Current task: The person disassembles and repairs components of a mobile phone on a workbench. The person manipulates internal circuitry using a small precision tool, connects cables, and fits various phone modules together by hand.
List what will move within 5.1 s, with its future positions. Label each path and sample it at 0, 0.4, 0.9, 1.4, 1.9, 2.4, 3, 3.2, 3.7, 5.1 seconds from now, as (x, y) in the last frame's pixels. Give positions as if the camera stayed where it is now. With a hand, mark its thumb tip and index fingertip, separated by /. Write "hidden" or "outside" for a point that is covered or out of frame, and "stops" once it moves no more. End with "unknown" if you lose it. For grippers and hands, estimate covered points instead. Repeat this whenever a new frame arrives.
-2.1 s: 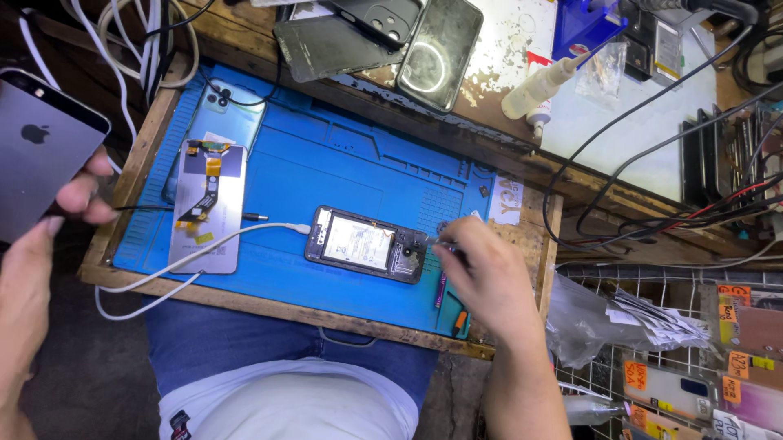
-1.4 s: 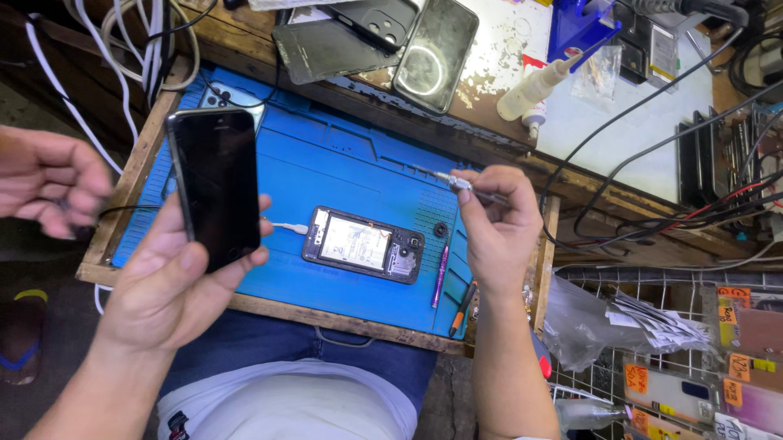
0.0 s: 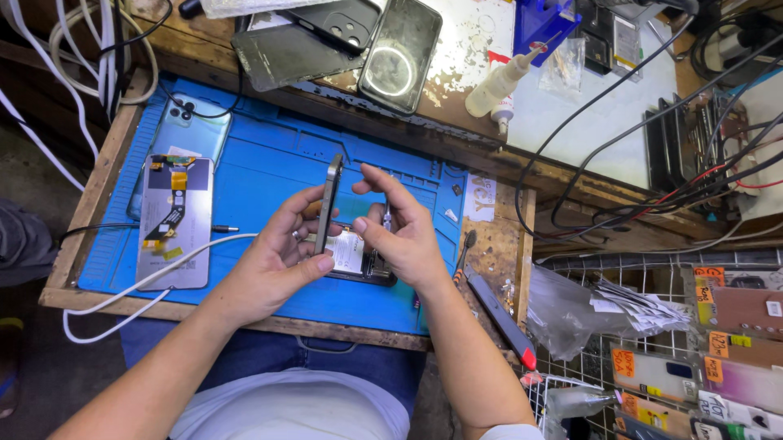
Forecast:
space-gray iPhone with black screen: (329, 204) (332, 208) (334, 211) (342, 222) (339, 226) (335, 229) (333, 233) (333, 232) (331, 231) (298, 212)
silver precision screwdriver: (387, 221) (387, 220) (381, 229) (378, 232) (376, 236) (372, 240) (371, 243) (371, 243) (370, 242) (350, 243)
left hand: (331, 265)/(329, 194) (311, 230)/(331, 194) (354, 252)/(327, 171) (348, 254)/(330, 161) (342, 257)/(331, 166) (339, 263)/(329, 166) (334, 266)/(324, 171) (338, 264)/(322, 173) (338, 263)/(319, 173) (306, 244)/(270, 155)
right hand: (356, 225)/(363, 171) (357, 223)/(358, 186) (354, 236)/(357, 198) (352, 234)/(350, 198) (345, 239)/(342, 202) (341, 242)/(336, 206) (339, 245)/(333, 208) (338, 247)/(332, 206) (337, 248)/(330, 208) (325, 276)/(317, 233)

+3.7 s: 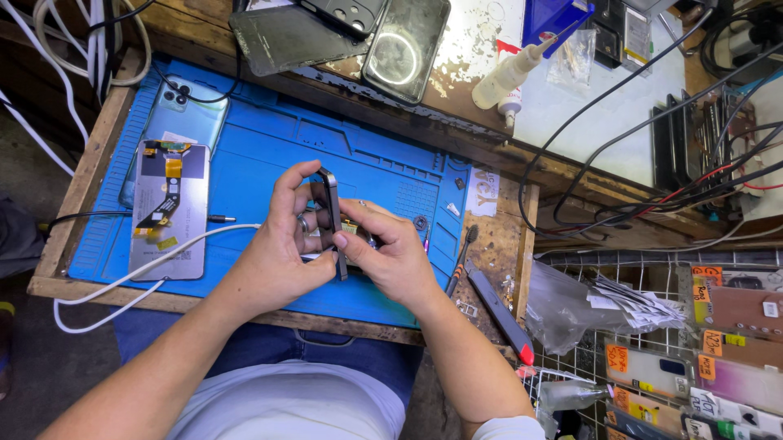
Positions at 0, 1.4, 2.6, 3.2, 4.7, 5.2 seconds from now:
space-gray iPhone with black screen: (330, 222) (296, 203) (309, 196) (304, 195) (267, 181) (273, 169)
silver precision screwdriver: (369, 235) (350, 235) hidden (390, 227) stops
left hand: (337, 255)/(319, 163) (305, 235)/(269, 143) (279, 205)/(249, 167) (270, 204)/(250, 166) (219, 175)/(275, 147) (230, 153)/(279, 137)
right hand: (336, 240)/(330, 199) (323, 268)/(316, 224) (375, 211)/(359, 200) (365, 227)/(358, 194) (351, 245)/(347, 223) (353, 241)/(346, 220)

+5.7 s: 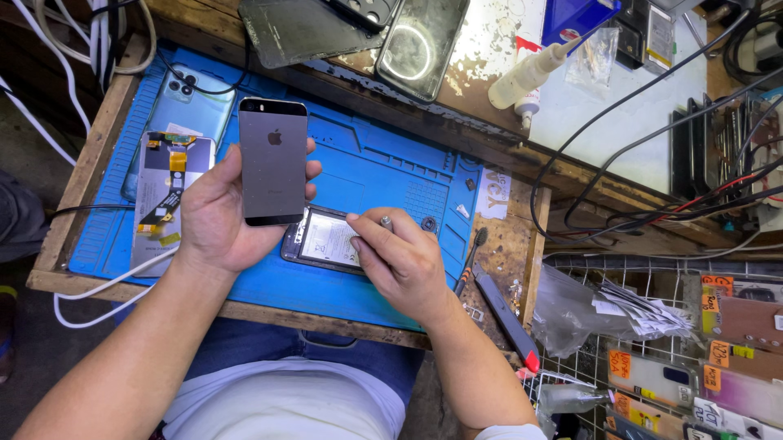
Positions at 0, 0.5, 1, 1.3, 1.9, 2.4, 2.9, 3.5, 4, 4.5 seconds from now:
space-gray iPhone with black screen: (273, 161) (272, 163) (277, 166) (269, 146) (297, 177) (303, 183) stops
silver precision screwdriver: (385, 225) (384, 225) (385, 221) (384, 222) (369, 216) (360, 224) stops
left hand: (230, 145)/(281, 130) (228, 146)/(280, 131) (265, 170)/(261, 122) (295, 187)/(245, 106) (322, 210)/(271, 141) (326, 213)/(280, 146) (325, 213)/(274, 145) (324, 217)/(274, 147) (318, 217)/(276, 150) (316, 214)/(274, 150)
right hand: (356, 240)/(350, 217) (354, 240)/(348, 216) (357, 238)/(349, 214) (356, 237)/(350, 214) (337, 245)/(335, 210) (337, 249)/(328, 221) (337, 251)/(328, 221) (335, 245)/(328, 221) (339, 244)/(331, 222) (341, 244)/(331, 221)

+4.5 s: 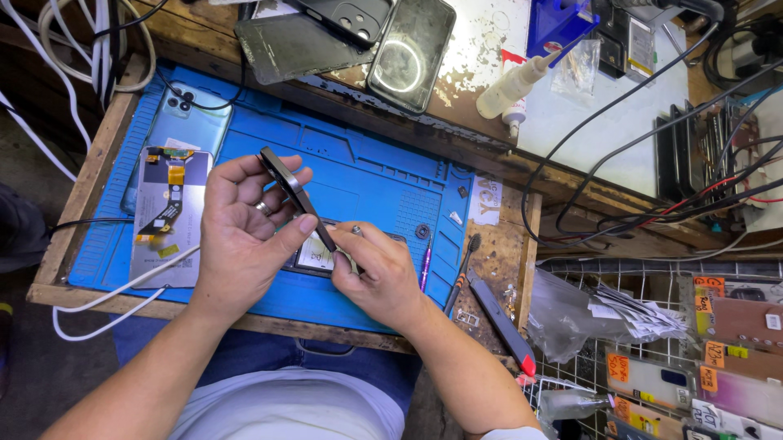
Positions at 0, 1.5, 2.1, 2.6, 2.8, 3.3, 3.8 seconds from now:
space-gray iPhone with black screen: (297, 197) (314, 194) (308, 203) (297, 202) (304, 208) (306, 212) (306, 214)
silver precision screwdriver: (357, 232) (378, 224) (378, 223) (381, 240) stops
left hand: (311, 224)/(269, 162) (299, 221)/(263, 146) (307, 228)/(256, 153) (305, 224)/(239, 159) (312, 228)/(243, 167) (321, 239)/(246, 180) (322, 241)/(248, 185)
right hand: (337, 253)/(326, 230) (369, 225)/(353, 198) (366, 229)/(354, 202) (345, 246)/(354, 221) (353, 239)/(362, 225) stops

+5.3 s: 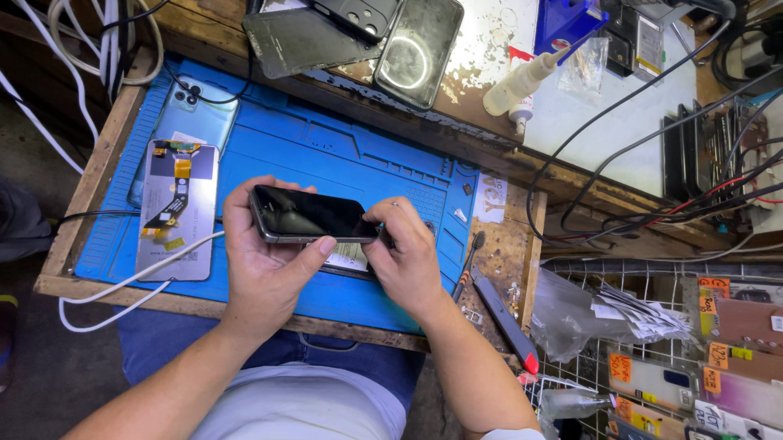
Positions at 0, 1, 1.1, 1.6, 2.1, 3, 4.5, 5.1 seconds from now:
space-gray iPhone with black screen: (314, 215) (299, 216) (297, 216) (296, 218) (291, 220) (281, 215) (294, 209) (303, 214)
left hand: (327, 245)/(273, 184) (296, 239)/(266, 183) (290, 237)/(266, 178) (260, 216)/(272, 178) (244, 207)/(280, 189) (232, 203)/(268, 187) (282, 240)/(245, 157) (302, 248)/(267, 174)
right hand: (365, 236)/(367, 220) (359, 236)/(366, 215) (358, 235)/(366, 215) (358, 245)/(356, 225) (348, 248)/(352, 228) (350, 247)/(357, 225) (351, 249)/(345, 208) (349, 246)/(346, 207)

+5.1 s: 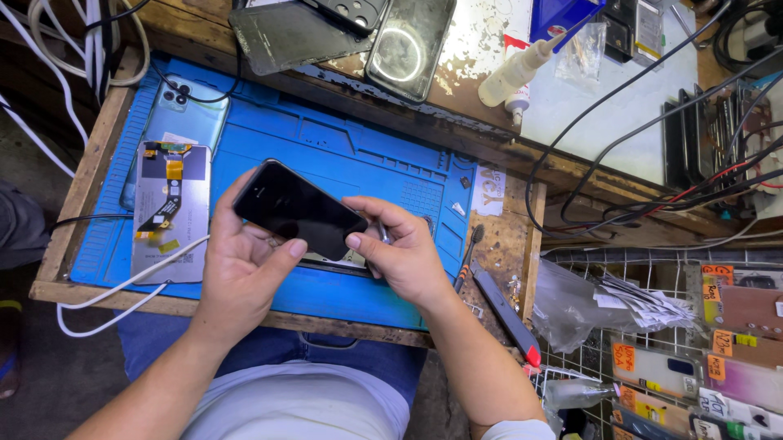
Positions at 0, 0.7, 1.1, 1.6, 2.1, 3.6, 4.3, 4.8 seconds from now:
space-gray iPhone with black screen: (301, 211) (152, 200) (22, 265) (13, 259) hidden hidden hidden hidden
silver precision screwdriver: (383, 232) (392, 230) (390, 230) (426, 208) (429, 201) (461, 191) (456, 192) (453, 190)
left hand: (301, 246)/(263, 172) (139, 218)/(141, 179) (0, 212)/(23, 181) outside/(3, 193) (251, 178)/(253, 165) (260, 128)/(257, 123) (285, 137)/(295, 131) (279, 137)/(288, 128)
right hand: (348, 242)/(344, 203) (362, 232)/(359, 197) (359, 233)/(355, 199) (401, 208)/(426, 155) (412, 199)/(463, 145) (439, 189)/(511, 147) (434, 192)/(499, 147) (431, 191)/(494, 146)

